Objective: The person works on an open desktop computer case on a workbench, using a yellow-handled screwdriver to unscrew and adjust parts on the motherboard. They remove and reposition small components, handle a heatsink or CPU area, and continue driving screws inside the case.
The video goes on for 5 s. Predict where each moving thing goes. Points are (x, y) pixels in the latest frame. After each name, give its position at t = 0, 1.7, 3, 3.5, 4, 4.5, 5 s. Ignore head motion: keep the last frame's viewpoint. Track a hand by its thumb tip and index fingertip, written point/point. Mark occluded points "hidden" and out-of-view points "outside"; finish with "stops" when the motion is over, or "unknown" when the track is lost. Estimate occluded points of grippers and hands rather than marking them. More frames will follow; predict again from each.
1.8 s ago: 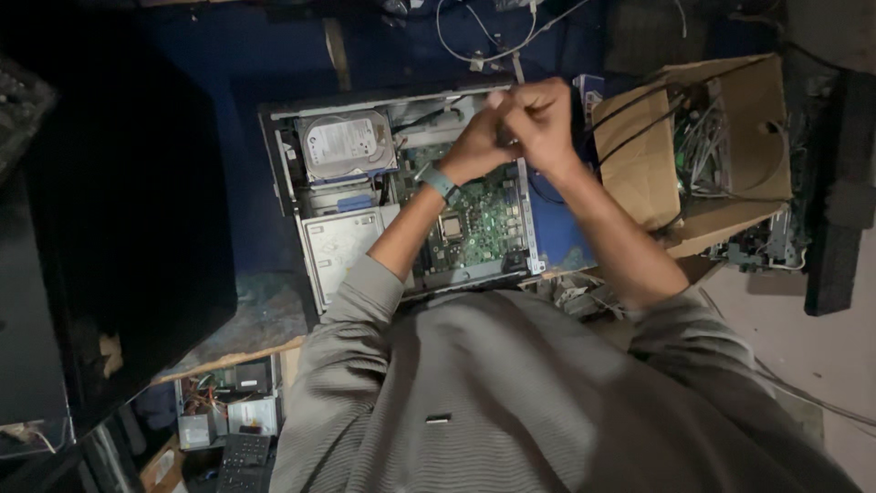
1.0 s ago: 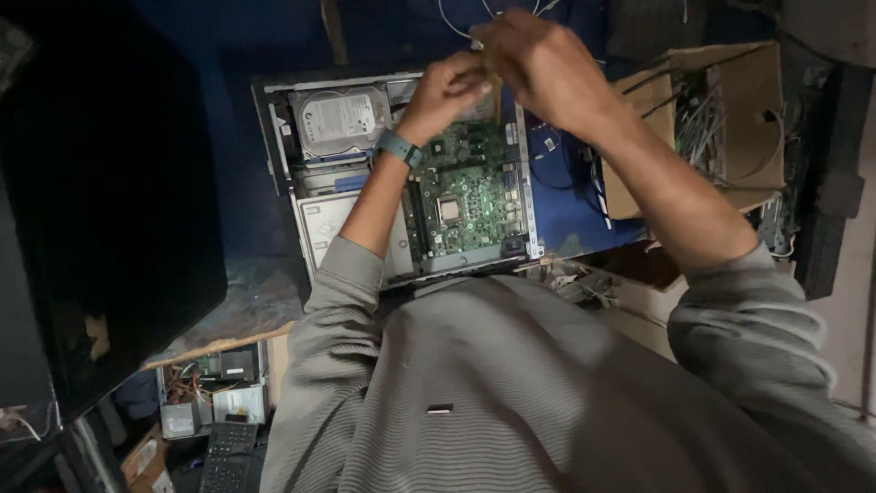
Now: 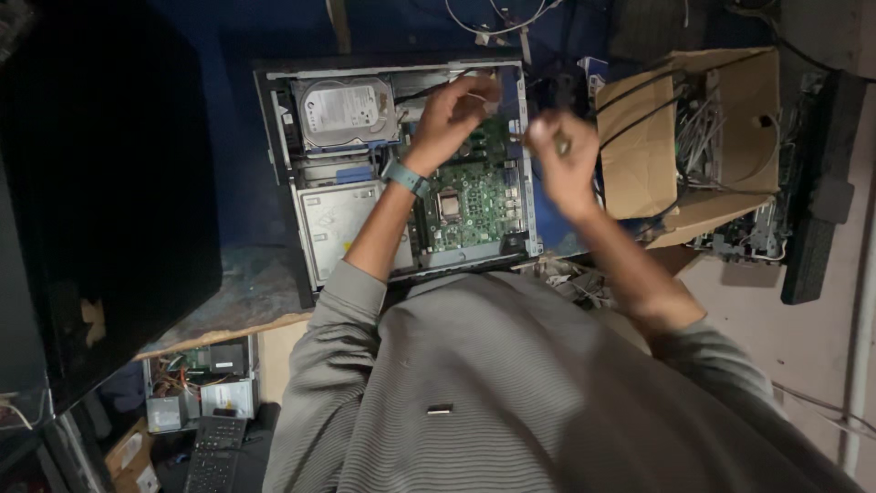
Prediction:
yellow-handled screwdriver: (561, 144) (556, 48) (540, 53) (542, 36) (535, 53) (537, 47) (535, 59)
left hand: (490, 109)/(497, 88) (555, 55)/(541, 49) (539, 62)/(531, 51) (544, 46)/(536, 42) (541, 60)/(536, 54) (531, 64)/(526, 60) (527, 77)/(535, 59)
right hand: (535, 126)/(539, 148) outside outside/(555, 9) unknown

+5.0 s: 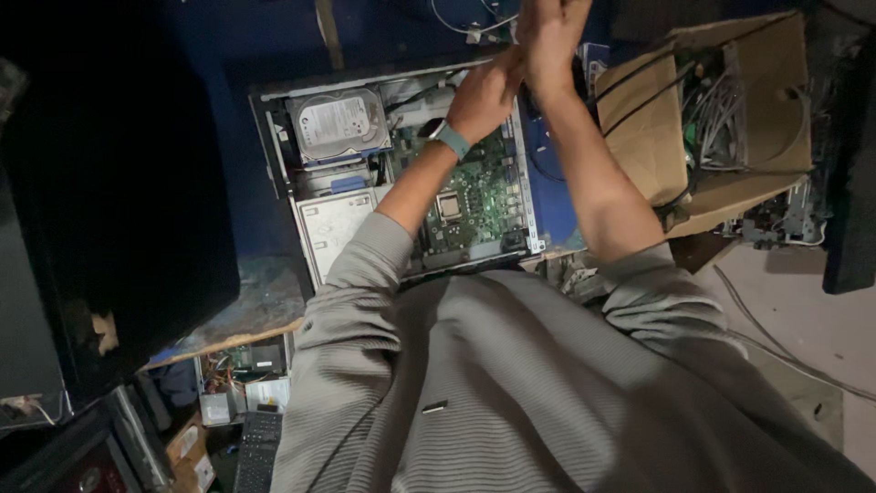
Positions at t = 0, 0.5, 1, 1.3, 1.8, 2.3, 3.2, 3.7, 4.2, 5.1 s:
yellow-handled screwdriver: (524, 52) (462, 62) (539, 200) (561, 187) (567, 222) (558, 215) (622, 273) (626, 276) (661, 287) (604, 295)
left hand: (521, 71)/(528, 51) (476, 114)/(475, 100) (476, 172)/(492, 145) (456, 154)/(473, 122) (587, 201)/(564, 204) (574, 218)/(561, 211) (487, 257)/(481, 245) (472, 264)/(466, 241) (462, 282)/(458, 278) (449, 270)/(446, 267)
right hand: outside/(536, 3) (433, 35)/(453, 55) (519, 191)/(520, 197) (582, 198)/(569, 189) (568, 223)/(567, 209) (554, 209)/(561, 234) (778, 288)/(731, 305) (655, 290)/(655, 266) (687, 307)/(700, 286) (632, 324)/(630, 311)

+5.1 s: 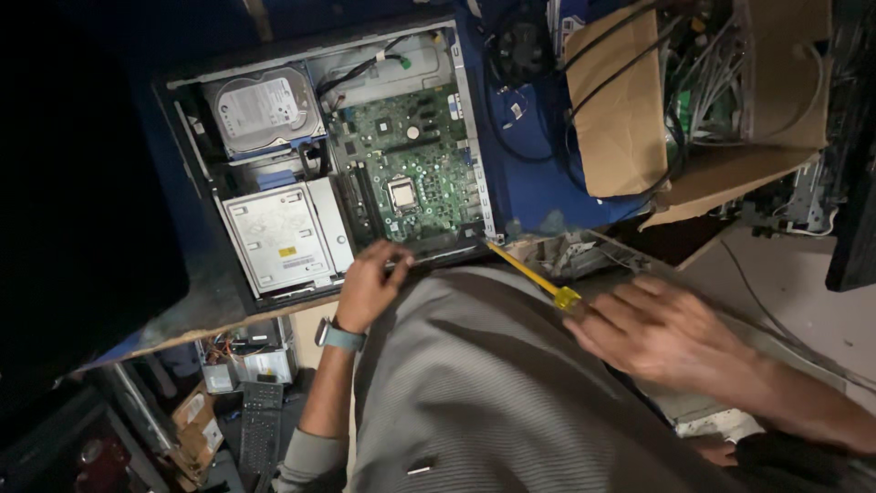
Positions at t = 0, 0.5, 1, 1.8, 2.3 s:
yellow-handled screwdriver: (561, 296) (532, 283) (525, 281) (521, 275) hidden
left hand: (408, 260)/(406, 257) (390, 249)/(392, 235) (387, 247)/(388, 233) (389, 248)/(391, 235) (526, 296)/(547, 248)
right hand: (590, 329)/(588, 315) (567, 318)/(548, 300) (558, 311)/(543, 296) (540, 313)/(547, 295) (485, 353)/(471, 249)

